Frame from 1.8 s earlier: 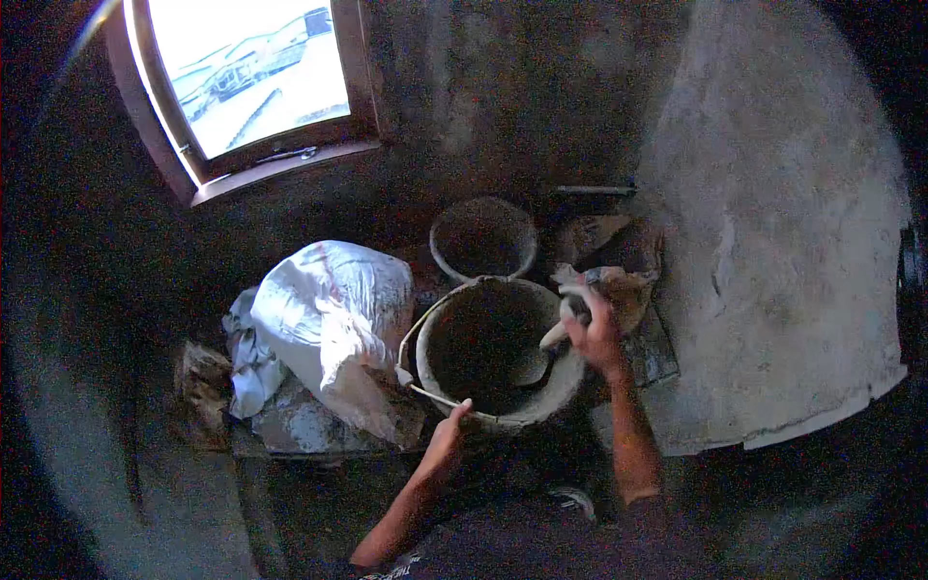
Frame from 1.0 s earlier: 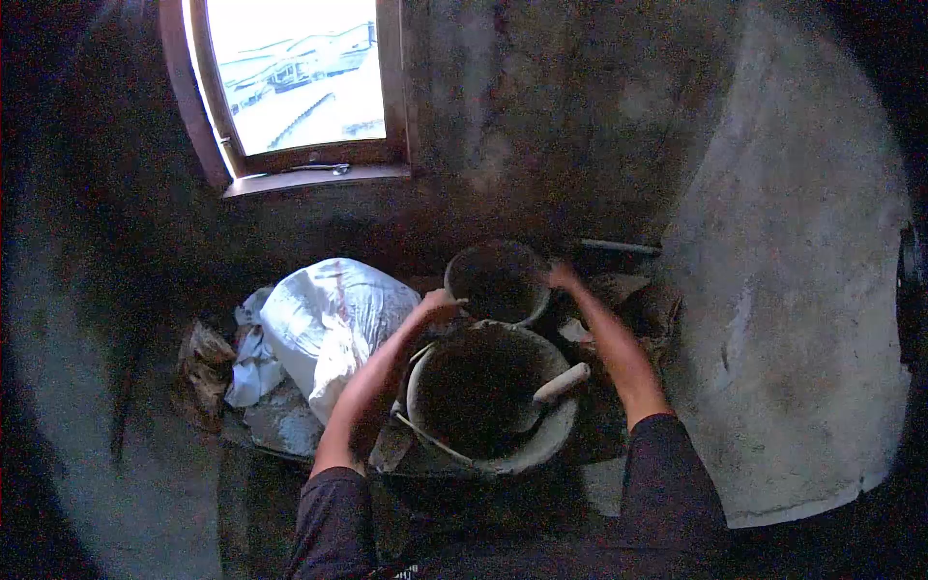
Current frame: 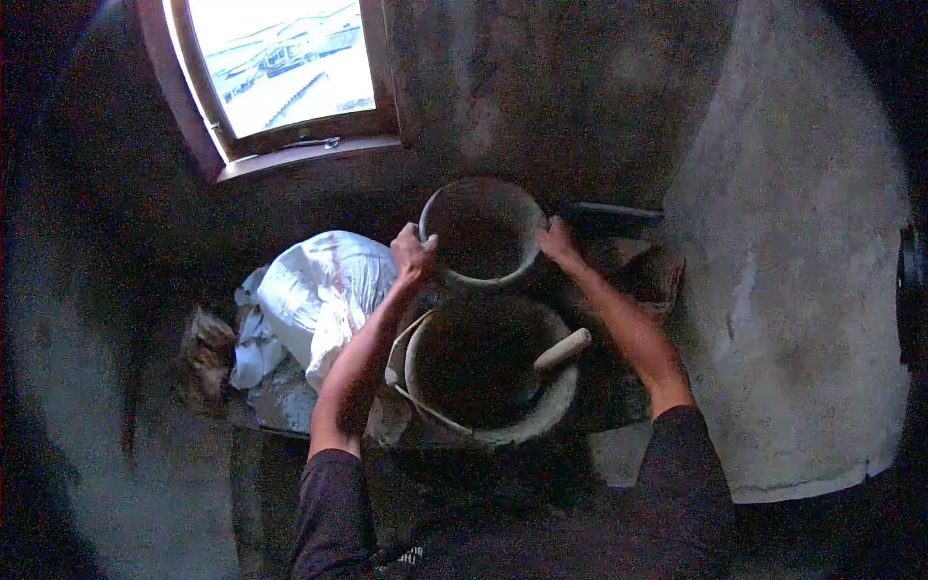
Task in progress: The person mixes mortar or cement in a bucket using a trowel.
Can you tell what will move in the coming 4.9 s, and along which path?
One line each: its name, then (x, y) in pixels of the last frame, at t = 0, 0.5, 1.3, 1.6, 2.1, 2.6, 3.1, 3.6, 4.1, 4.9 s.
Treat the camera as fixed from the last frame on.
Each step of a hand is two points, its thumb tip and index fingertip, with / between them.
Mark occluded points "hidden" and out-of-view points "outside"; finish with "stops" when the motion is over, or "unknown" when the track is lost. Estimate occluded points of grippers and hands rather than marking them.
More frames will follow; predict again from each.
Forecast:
right hand: (535, 229)/(550, 224) (537, 231)/(562, 212) (542, 228)/(563, 215) (542, 229)/(559, 217) (540, 229)/(567, 215) (543, 230)/(569, 216) (543, 230)/(564, 215) (542, 231)/(569, 217) (544, 225)/(558, 216) (532, 247)/(542, 242)

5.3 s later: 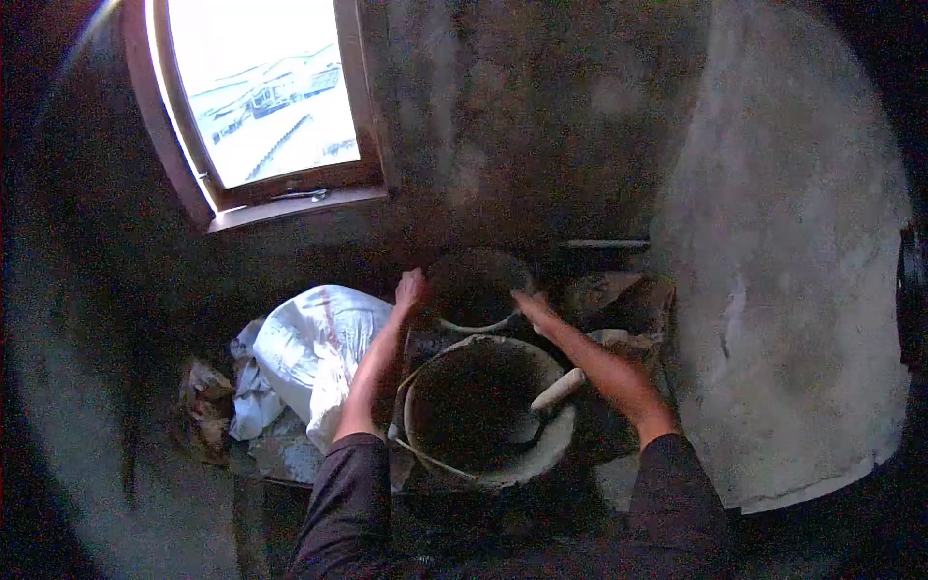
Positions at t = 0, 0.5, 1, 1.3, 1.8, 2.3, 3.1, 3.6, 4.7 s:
wooden-handled trowel: (536, 410) (536, 410) (527, 429) (524, 420) (509, 442) (520, 413) (502, 416) (512, 421) (507, 422)
left hand: (428, 283)/(420, 273) (420, 276)/(402, 278) (430, 465)/(427, 469) (433, 460)/(427, 468) (432, 467)/(425, 469) (430, 462)/(430, 459) (432, 458)/(437, 463) stops
right hand: (515, 289)/(524, 291) (545, 357)/(562, 337) (533, 434)/(533, 419) (534, 417)/(537, 410) (521, 439)/(524, 435) (525, 419)/(528, 414) (510, 426)/(517, 423) (522, 428)/(525, 428) (519, 431)/(524, 429)

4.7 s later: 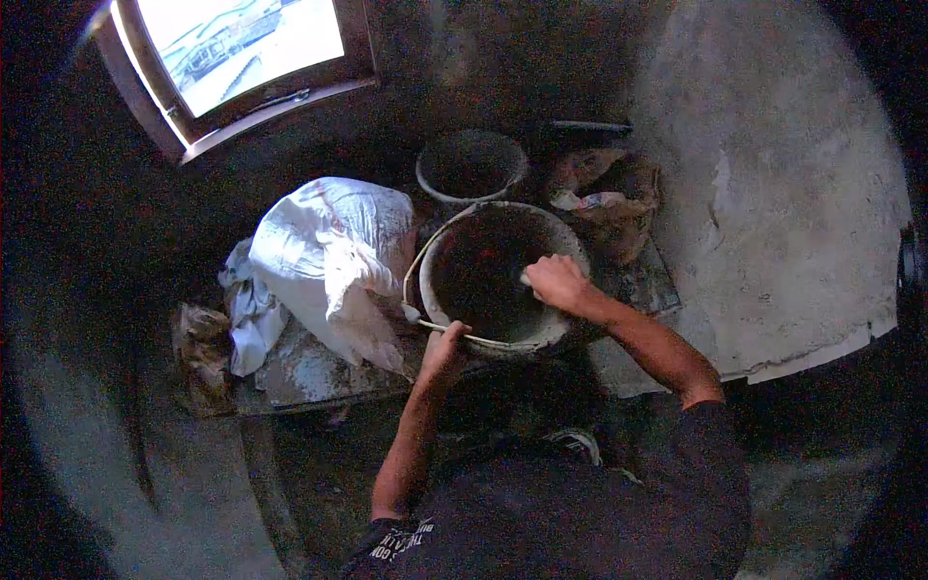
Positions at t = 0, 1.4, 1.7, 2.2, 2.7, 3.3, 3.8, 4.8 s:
large bucket with wire handle: (505, 280) (507, 282) (510, 277) (543, 265) stops
wooden-handled trowel: (526, 280) (540, 295) (561, 290) (601, 255) (599, 273) (593, 258) (579, 274) (587, 261)
left hand: (465, 326)/(466, 334) (460, 325)/(467, 334) (464, 324)/(470, 337) (501, 311)/(495, 316) (515, 309)/(516, 322) stops
right hand: (542, 284)/(546, 282) (551, 295)/(554, 293) (590, 304)/(580, 289) (623, 256)/(619, 251) (625, 283)/(617, 272) (614, 260)/(609, 260) (591, 279)/(592, 276) (599, 271)/(597, 260)

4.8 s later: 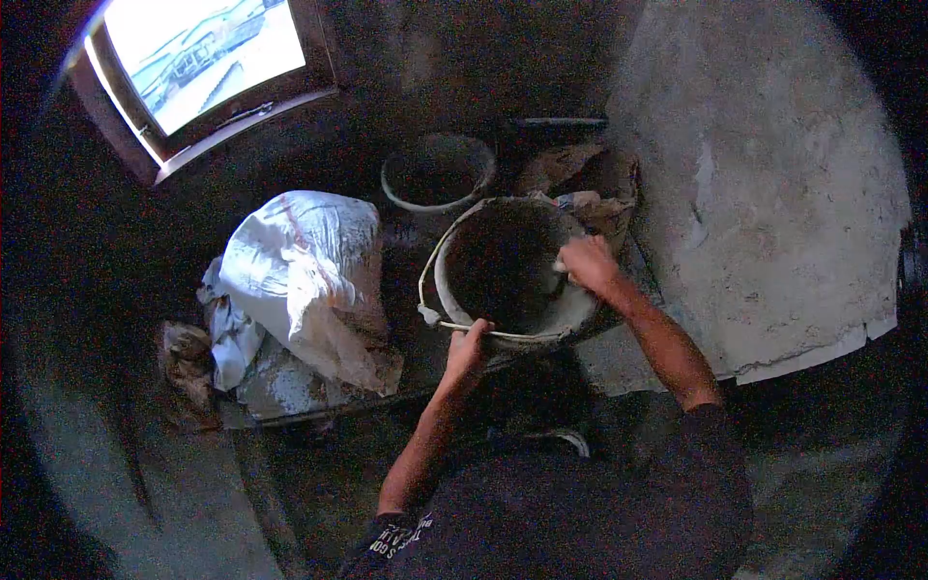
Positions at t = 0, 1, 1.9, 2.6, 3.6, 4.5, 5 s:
large bucket with wire handle: (518, 273) (518, 273) (545, 292) (533, 284) (532, 282) (518, 269) (523, 267)
wooden-handled trowel: (558, 268) (567, 280) (568, 295) (560, 306) (552, 291) (547, 254) (566, 258)
left hand: (487, 323)/(486, 331) (482, 316)/(472, 313) (508, 339)/(493, 334) (496, 335)/(485, 330) (495, 332)/(484, 330) (479, 313)/(472, 315) (481, 309)/(474, 307)
right hand: (571, 278)/(568, 266) (573, 278)/(577, 276) (577, 299)/(579, 297) (577, 322)/(574, 310) (562, 296)/(563, 293) (578, 279)/(568, 259) (602, 293)/(598, 267)

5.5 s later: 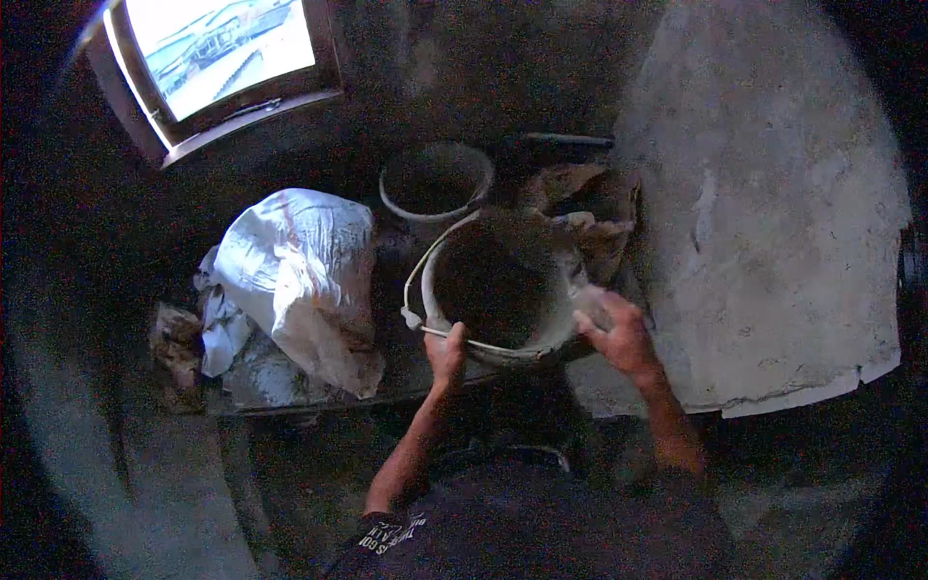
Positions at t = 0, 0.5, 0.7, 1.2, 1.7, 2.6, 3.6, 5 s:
wooden-handled trowel: (564, 271) (573, 287) (567, 276) (583, 255) (633, 201) (595, 205) (581, 219) (608, 221)
left hand: (459, 324)/(451, 327) (461, 324)/(455, 325) (460, 327)/(453, 327) (460, 311)/(455, 313) (460, 315)/(442, 311) (463, 311)/(440, 304) (466, 300)/(455, 302) (460, 309)/(446, 304)
right hand: (585, 321)/(593, 294) (587, 332)/(595, 316) (590, 325)/(600, 301) (613, 292)/(618, 278) (652, 205)/(654, 196) (604, 217)/(599, 214) (590, 217)/(587, 218) (632, 228)/(630, 214)

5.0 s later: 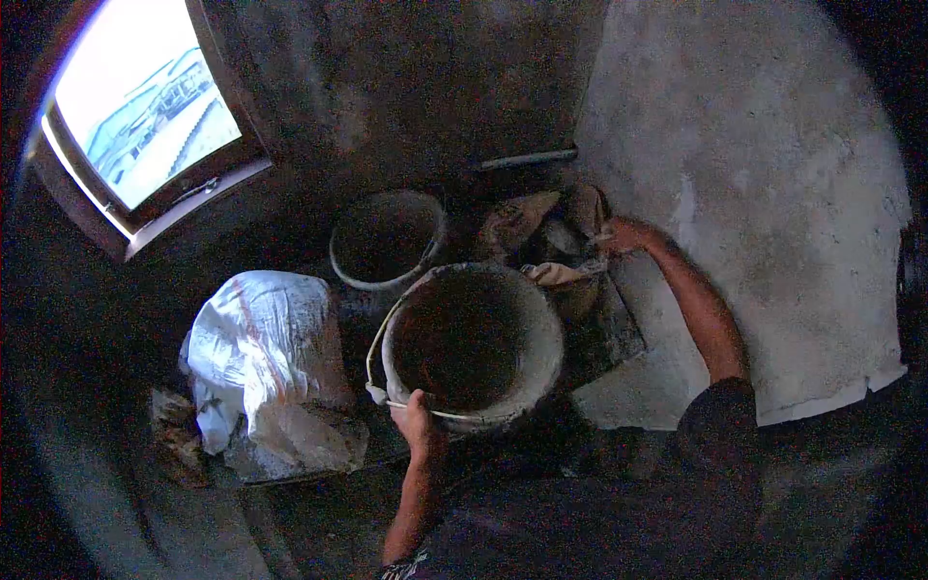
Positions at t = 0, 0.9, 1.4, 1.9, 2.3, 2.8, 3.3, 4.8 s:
large bucket with wire handle: (471, 347) (469, 355) (461, 364) stops
wooden-handled trowel: (583, 244) (565, 275) (490, 371) (489, 368) (485, 360) (481, 351) (489, 347) (479, 355)
left hand: (421, 391)/(408, 383) (415, 388)/(423, 393) (402, 391)/(402, 389) stops
right hand: (609, 247)/(606, 232) (605, 288)/(613, 264) (514, 379)/(516, 350) (500, 379)/(488, 353) (495, 369)/(484, 347) (498, 355)/(489, 342) (506, 353)/(499, 340) (500, 357)/(493, 351)

